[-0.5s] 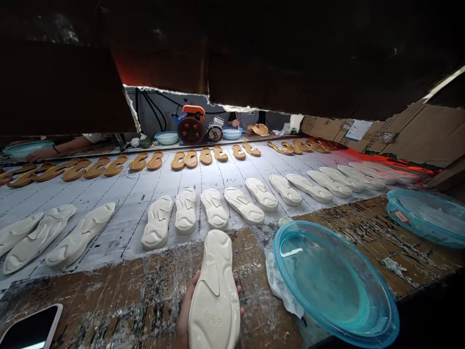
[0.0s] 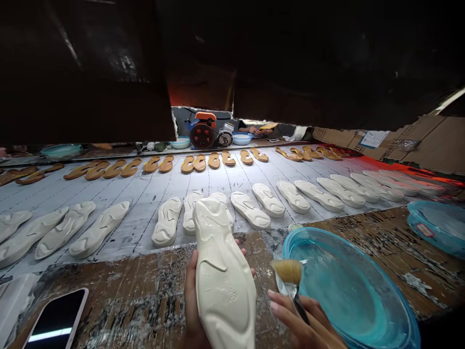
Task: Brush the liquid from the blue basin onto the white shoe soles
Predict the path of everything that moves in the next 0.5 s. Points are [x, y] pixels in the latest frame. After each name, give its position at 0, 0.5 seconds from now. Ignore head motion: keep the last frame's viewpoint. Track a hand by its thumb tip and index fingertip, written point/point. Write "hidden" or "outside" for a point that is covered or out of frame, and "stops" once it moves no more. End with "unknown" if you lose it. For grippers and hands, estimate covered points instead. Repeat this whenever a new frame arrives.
white shoe sole: [222, 273] [230, 282]
left hand: [205, 254]/[234, 243] [221, 254]/[249, 263]

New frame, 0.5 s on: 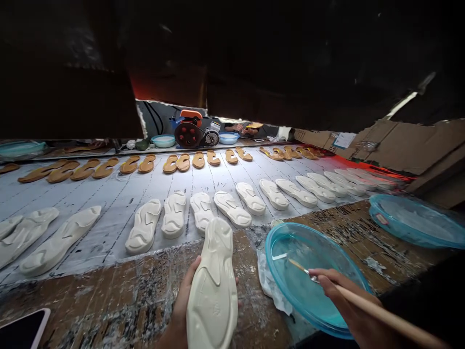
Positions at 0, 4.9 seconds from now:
wooden-handled brush: [349, 296] [313, 271]
white shoe sole: [213, 284] [65, 232]
white shoe sole: [174, 213] [153, 217]
left hand: [205, 256]/[232, 264] [149, 220]/[152, 218]
right hand: [321, 282]/[312, 276] [294, 270]/[299, 285]

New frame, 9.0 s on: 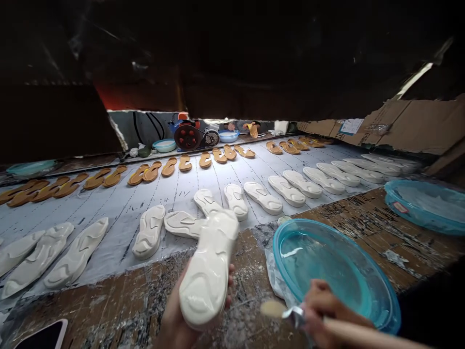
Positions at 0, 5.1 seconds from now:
wooden-handled brush: [327, 324] [322, 264]
white shoe sole: [209, 267] [84, 236]
white shoe sole: [185, 224] [162, 223]
left hand: [193, 262]/[217, 254] [161, 222]/[161, 221]
right hand: [310, 296]/[314, 301] [301, 265]/[313, 287]

